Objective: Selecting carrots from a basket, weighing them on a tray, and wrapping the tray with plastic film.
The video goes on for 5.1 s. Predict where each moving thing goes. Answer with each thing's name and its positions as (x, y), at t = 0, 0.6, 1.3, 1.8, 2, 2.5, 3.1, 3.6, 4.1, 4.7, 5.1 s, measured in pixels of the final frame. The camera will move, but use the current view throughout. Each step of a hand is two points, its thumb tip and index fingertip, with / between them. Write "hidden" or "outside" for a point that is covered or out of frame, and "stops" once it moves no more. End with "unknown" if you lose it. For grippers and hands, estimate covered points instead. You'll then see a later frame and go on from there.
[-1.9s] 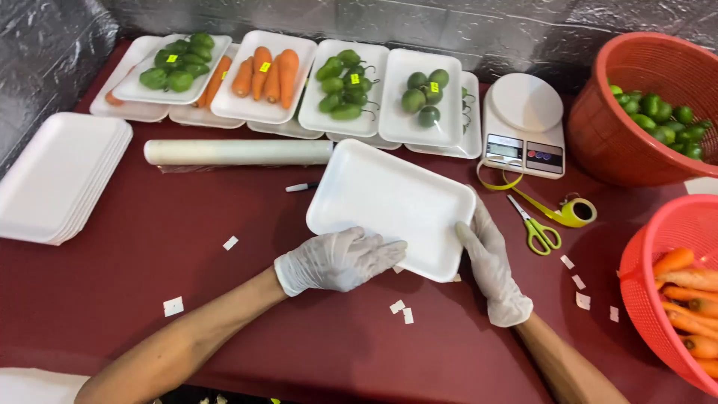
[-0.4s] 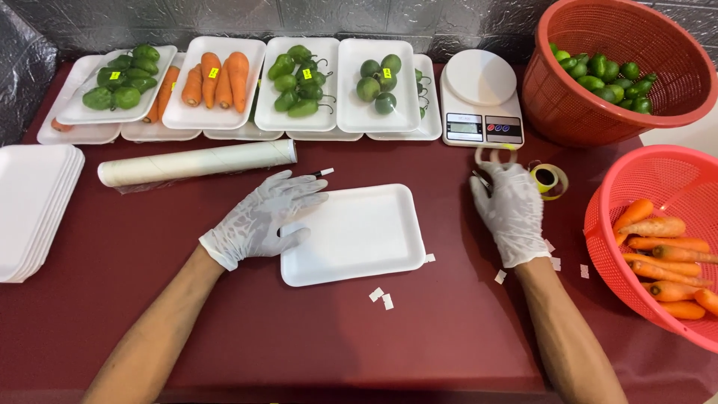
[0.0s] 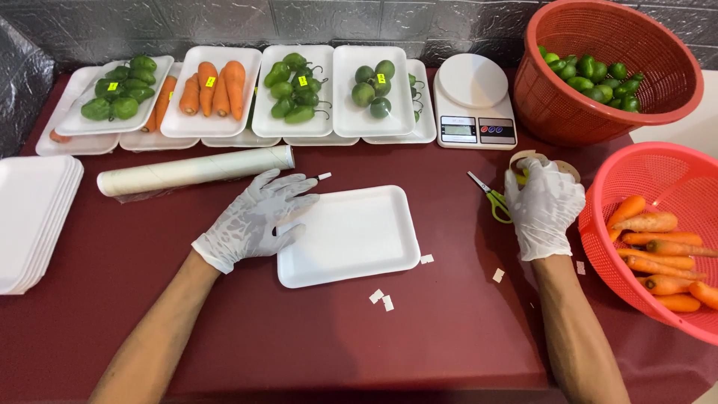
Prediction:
white foam tray: (349, 236) (351, 236) (324, 249) (323, 249) (325, 249) (321, 247) (323, 248) (327, 234) (271, 213) (287, 198) (352, 218)
white digital kitchen scale: (475, 102) (475, 102) (462, 103) (463, 101) (464, 101) (464, 75) (474, 68) (447, 127) (410, 204) (386, 218) (389, 232)
left hand: (304, 227)/(312, 202) (317, 218)/(296, 215) (279, 226)/(294, 224) (276, 230)/(293, 225) (277, 231)/(294, 225) (276, 229)/(293, 221) (277, 232)/(293, 225) (280, 218)/(304, 197) (242, 188)/(253, 168) (249, 173)/(250, 155) (305, 188)/(303, 170)
right hand: (510, 175)/(521, 169) (455, 155)/(478, 137) (432, 99)/(470, 66) (432, 92)/(462, 54) (436, 90)/(456, 54) (435, 76)/(455, 20) (461, 54)/(479, 8) (429, 106)/(440, 65) (370, 197)/(390, 151) (356, 204)/(375, 159) (412, 193)/(408, 206)

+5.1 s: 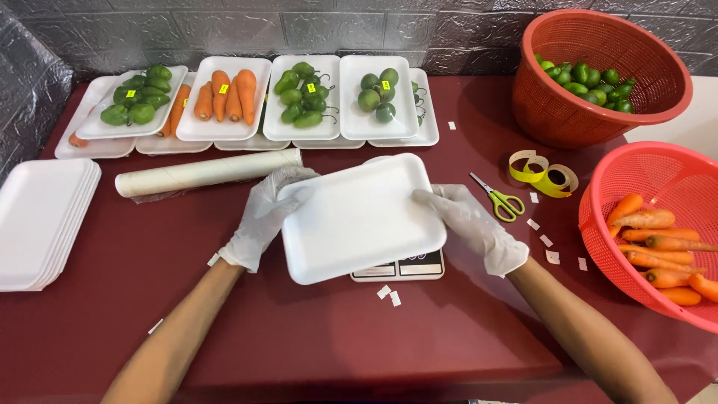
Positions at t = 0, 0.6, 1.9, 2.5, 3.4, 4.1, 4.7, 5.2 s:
white foam tray: (362, 219) (394, 195) (387, 183) (357, 132) (389, 144) (395, 181) stops
left hand: (317, 190)/(315, 174) (338, 228)/(322, 166) (325, 204)/(313, 158) (308, 189)/(282, 151) (342, 224)/(323, 169) (349, 224)/(328, 165) (348, 230)/(328, 175) (348, 230)/(329, 176)
right hand: (420, 194)/(416, 208) (445, 182)/(438, 186) (466, 175)/(454, 161) (411, 255)/(439, 170) (477, 180)/(458, 163) (468, 179)/(464, 161) (460, 183)/(456, 169) (458, 181)/(452, 170)

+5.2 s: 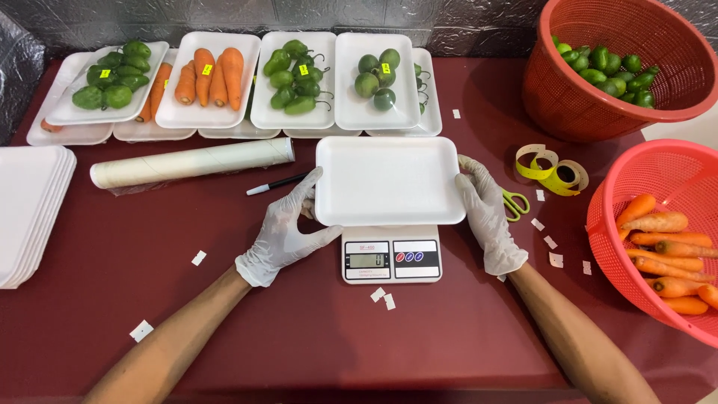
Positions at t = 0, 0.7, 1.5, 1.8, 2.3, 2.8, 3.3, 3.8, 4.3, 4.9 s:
left hand: (337, 228)/(317, 170) (343, 229)/(328, 181) (306, 230)/(300, 244) (314, 236)/(303, 246) (316, 241)/(306, 249) (318, 243)/(310, 249) (311, 227)/(304, 238) (312, 228)/(303, 241) (312, 228)/(304, 239) (328, 266)/(299, 263)
right hand: (458, 177)/(452, 163) (460, 176)/(457, 162) (427, 277)/(408, 260) (423, 274)/(403, 259) (435, 268)/(426, 260) (427, 267)/(430, 264) (492, 218)/(472, 180) (482, 181)/(458, 151) (477, 183)/(449, 151) (495, 176)/(509, 144)

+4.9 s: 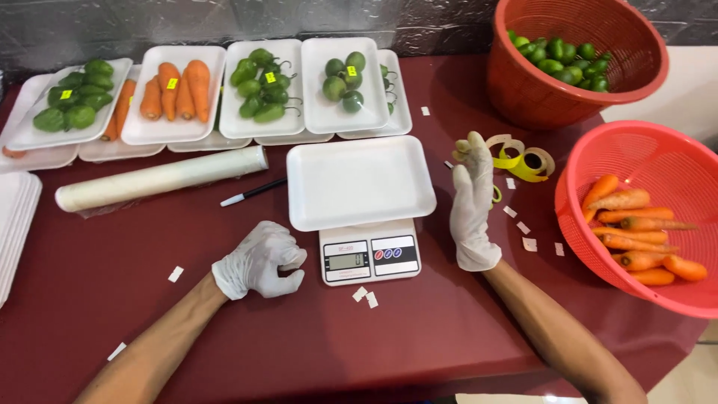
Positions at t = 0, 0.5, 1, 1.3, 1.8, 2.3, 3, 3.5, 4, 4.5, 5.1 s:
small dark-topped carrot: (654, 224) (654, 224) (654, 224) (651, 228) (555, 149) (350, 162) stops
thick pale carrot: (622, 200) (622, 200) (622, 200) (622, 200) (622, 200) (622, 200) (622, 200) (622, 200) (622, 200) (626, 204) (638, 166)
right hand: (460, 168)/(471, 136) (539, 160)/(533, 135) (670, 222)/(655, 210) (654, 230)/(641, 215) (544, 167)/(542, 135) (342, 171)/(336, 152) (477, 120)/(471, 102) (638, 201)/(628, 182) (645, 216)/(613, 210) (626, 181)/(625, 181) (636, 171)/(617, 168)

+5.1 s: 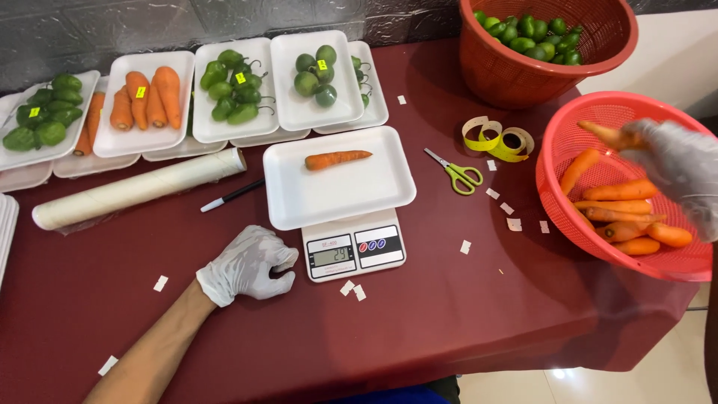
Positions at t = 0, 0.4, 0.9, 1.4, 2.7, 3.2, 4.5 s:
thick pale carrot: (615, 136) (430, 134) (330, 165) (326, 171) stops
long thin carrot: (620, 215) (620, 215) (620, 215) (620, 215) (615, 217) (610, 187) (320, 187)
right hand: (612, 141)/(595, 139) (440, 151)/(432, 121) (346, 177)/(339, 154) (338, 185)/(334, 158) (597, 213)/(579, 212) (596, 185)/(596, 189) (312, 197)/(297, 181)

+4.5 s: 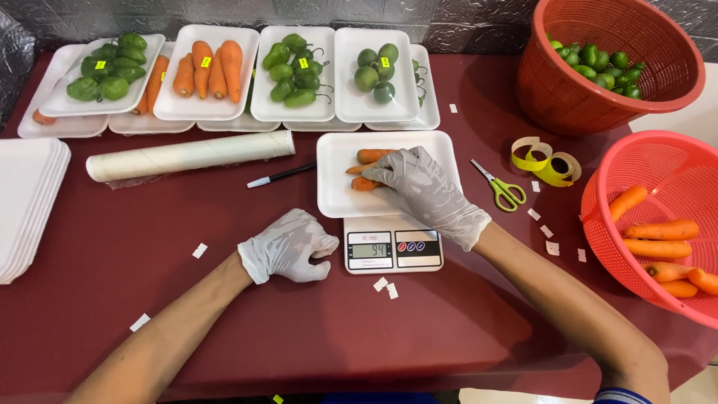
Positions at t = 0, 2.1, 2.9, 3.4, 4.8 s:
long thin carrot: (377, 183) (394, 180) stops
short stubby orange carrot: (705, 281) outside (390, 190) (400, 192) (400, 192)
right hand: (366, 192)/(354, 174) (693, 214)/(687, 190) (394, 202)/(390, 176) (446, 153)/(449, 131) (459, 163)/(451, 142)

